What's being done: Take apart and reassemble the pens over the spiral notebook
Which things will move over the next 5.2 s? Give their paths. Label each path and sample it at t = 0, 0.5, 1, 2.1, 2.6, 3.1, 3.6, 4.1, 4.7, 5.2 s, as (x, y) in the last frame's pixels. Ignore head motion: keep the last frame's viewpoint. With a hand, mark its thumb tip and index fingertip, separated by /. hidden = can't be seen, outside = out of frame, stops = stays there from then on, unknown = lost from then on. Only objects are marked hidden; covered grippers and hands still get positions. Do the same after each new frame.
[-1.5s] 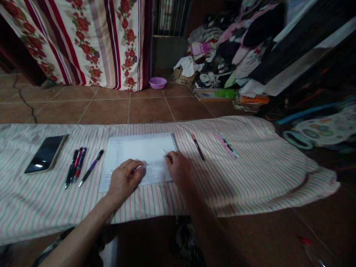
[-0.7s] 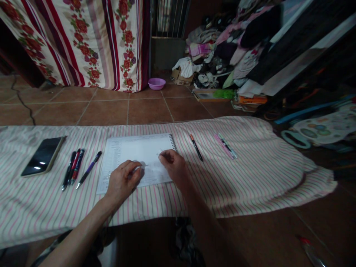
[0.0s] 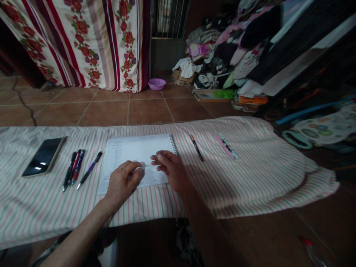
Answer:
white pen: (138, 168) (134, 167) stops
small pen spring: (155, 156) (153, 157) (150, 157) (144, 159) (142, 160) (142, 160) (141, 161) (142, 161) (147, 157) (146, 160)
right hand: (158, 155)/(157, 155) (156, 156)/(154, 157) (153, 157)/(152, 156) (147, 160)/(144, 158) (145, 161)/(143, 159) (144, 162)/(142, 159) (143, 164)/(141, 161) (144, 162)/(143, 160) (150, 158)/(147, 156) (149, 161)/(145, 160)

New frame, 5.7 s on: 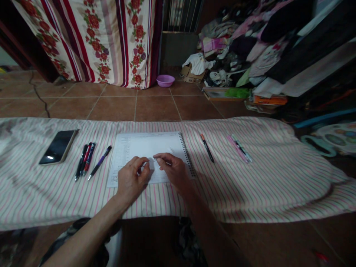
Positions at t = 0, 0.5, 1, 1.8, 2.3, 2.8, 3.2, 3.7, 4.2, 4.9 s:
white pen: (142, 167) (142, 168) (143, 168) (145, 165) stops
right hand: (158, 159)/(153, 158) (158, 161)/(152, 160) (155, 163)/(153, 156) (157, 162)/(155, 158) (156, 163)/(153, 163) (157, 163)/(155, 164) (158, 163)/(156, 164) (158, 162)/(155, 164) (162, 160)/(159, 160) (171, 153)/(172, 148)

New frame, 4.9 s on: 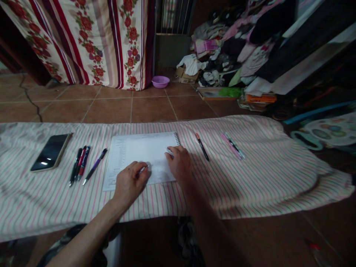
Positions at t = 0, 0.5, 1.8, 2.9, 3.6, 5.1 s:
white pen tip cone: (167, 151) (157, 153) (149, 162) (149, 165) (151, 165) hidden
right hand: (167, 153)/(168, 149) (159, 155)/(156, 153) (153, 163)/(149, 163) (152, 165)/(149, 165) (151, 164)/(153, 170) (152, 166)/(149, 162)

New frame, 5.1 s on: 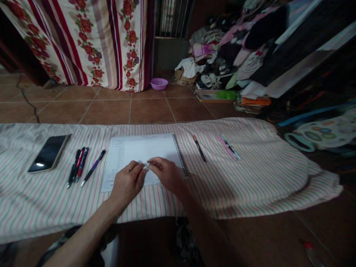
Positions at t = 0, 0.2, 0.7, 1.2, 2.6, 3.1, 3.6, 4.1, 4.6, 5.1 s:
white pen: (144, 167) (144, 167) (144, 167) (144, 167) (143, 176) outside hidden hidden hidden hidden
left hand: (145, 171)/(145, 168) (145, 170)/(146, 168) (145, 170)/(146, 168) (145, 170)/(146, 168) (143, 184)/(145, 172) unknown
right hand: (150, 166)/(147, 163) (151, 166)/(148, 166) (150, 165)/(148, 167) (150, 166)/(147, 166) (152, 169)/(153, 168) outside unknown

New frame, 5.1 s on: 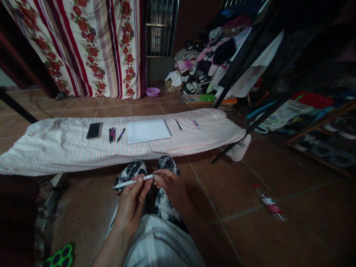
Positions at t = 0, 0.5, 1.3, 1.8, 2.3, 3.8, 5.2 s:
white pen: (134, 182) (135, 180) (135, 181) (136, 178) (143, 173) (135, 178) (135, 179)
left hand: (142, 179)/(141, 177) (143, 178)/(142, 176) (142, 178)/(143, 177) (145, 175)/(145, 174) (143, 175)/(145, 168) (142, 177)/(142, 173) (141, 178)/(140, 174)
right hand: (155, 176)/(153, 175) (155, 175)/(153, 173) (155, 175)/(153, 173) (157, 173)/(155, 171) (163, 168)/(161, 167) (156, 173)/(153, 171) (153, 174)/(152, 172)

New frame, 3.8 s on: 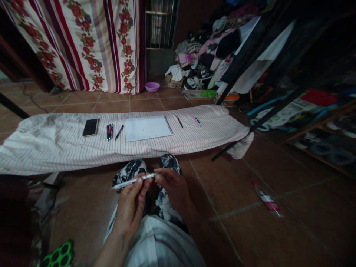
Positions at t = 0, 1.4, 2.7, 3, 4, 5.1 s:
white pen: (134, 181) (135, 182) (151, 176) (149, 177) (155, 189) (151, 181)
left hand: (142, 179)/(142, 176) (141, 181)/(140, 176) (135, 188)/(146, 177) (133, 199)/(142, 180) (148, 220)/(149, 196) (145, 201)/(147, 184)
right hand: (157, 176)/(154, 173) (154, 177)/(153, 175) (166, 160)/(162, 159) (163, 157)/(159, 158) (162, 160)/(156, 164) (157, 169)/(148, 166)

